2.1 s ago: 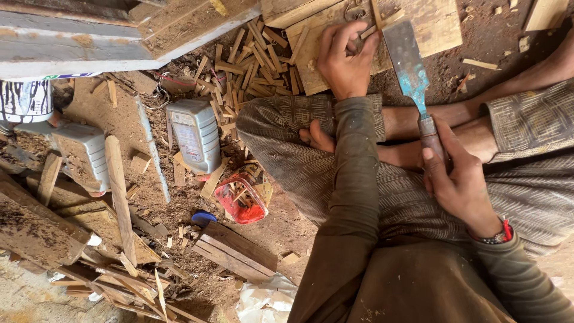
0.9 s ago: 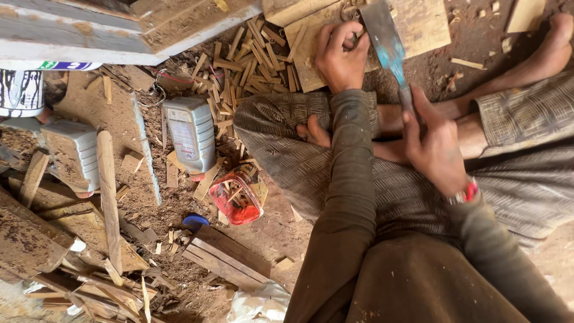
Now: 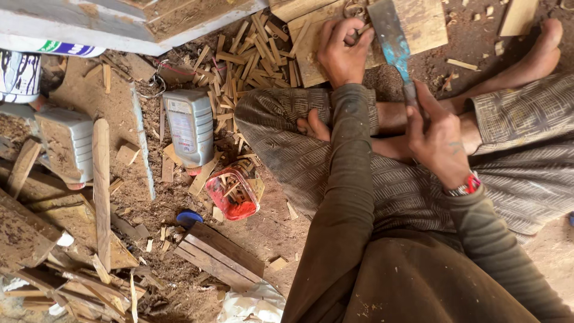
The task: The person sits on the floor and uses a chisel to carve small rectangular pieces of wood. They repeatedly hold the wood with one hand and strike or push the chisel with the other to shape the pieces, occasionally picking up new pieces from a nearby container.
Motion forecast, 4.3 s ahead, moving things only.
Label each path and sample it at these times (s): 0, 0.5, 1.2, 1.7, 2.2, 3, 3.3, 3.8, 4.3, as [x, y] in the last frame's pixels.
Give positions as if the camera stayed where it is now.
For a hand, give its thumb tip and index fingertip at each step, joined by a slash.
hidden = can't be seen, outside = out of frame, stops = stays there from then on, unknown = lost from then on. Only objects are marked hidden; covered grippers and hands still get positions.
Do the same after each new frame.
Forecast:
wide chisel with blue-painted blade and wooden handle: [403, 69] [411, 72] [513, 70] [530, 93] [536, 100] hidden hidden hidden [413, 80]
small rectangular wooden peg: [373, 6] [374, 7] [396, 88] [411, 131] [415, 142] hidden hidden hidden hidden
left hand: [371, 30]/[360, 27] [366, 25]/[360, 25] [373, 79]/[382, 59] [396, 124]/[404, 100] [409, 154]/[403, 115] [211, 220]/[193, 224] [190, 223]/[182, 224] [413, 187]/[410, 184] [419, 179]/[419, 178]
right hand: [413, 109]/[416, 82] [419, 104]/[409, 83] [438, 138]/[467, 113] [436, 156]/[487, 125] [437, 158]/[476, 132] [400, 147]/[407, 139] [403, 135]/[408, 132] [414, 129]/[416, 134] [395, 132]/[408, 120]

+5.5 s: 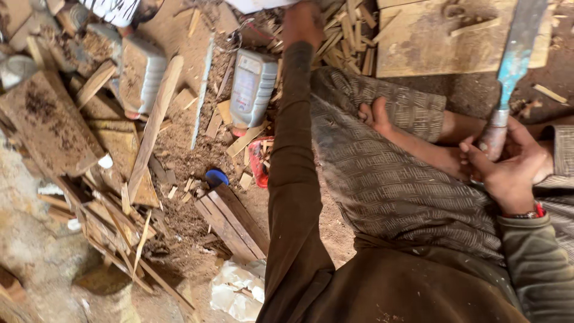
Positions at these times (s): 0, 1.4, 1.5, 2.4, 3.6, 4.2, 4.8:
wide chisel with blue-painted blade and wooden handle: [506, 92] [528, 96] [527, 97] [537, 100] [533, 113] [505, 113] [501, 90]
small rectangular wooden peg: hidden [427, 51] [483, 37] [468, 25] [477, 29] [475, 33] hidden
left hand: [320, 18]/[319, 13] [421, 73]/[413, 62] [474, 62]/[466, 51] [469, 41]/[458, 31] [478, 54]/[466, 26] [464, 52]/[463, 26] [461, 50]/[456, 23]
right hand: [467, 147]/[490, 127] [479, 145]/[503, 127] [478, 146]/[503, 125] [487, 148]/[511, 120] [528, 158]/[533, 126] [504, 160]/[514, 130] [497, 137]/[509, 109]

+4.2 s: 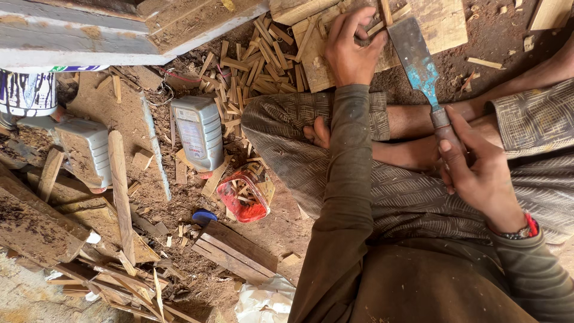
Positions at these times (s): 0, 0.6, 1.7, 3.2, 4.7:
wide chisel with blue-painted blade and wooden handle: [431, 96] [420, 74] [399, 68] [416, 85] [446, 76]
left hand: [384, 32]/[371, 10] [381, 31]/[363, 9] [375, 31]/[344, 9] [385, 46]/[360, 22] [392, 36]/[355, 19]
right hand: [442, 145]/[446, 110] [430, 123]/[434, 91] [416, 110]/[418, 83] [429, 131]/[429, 105] [461, 127]/[456, 97]

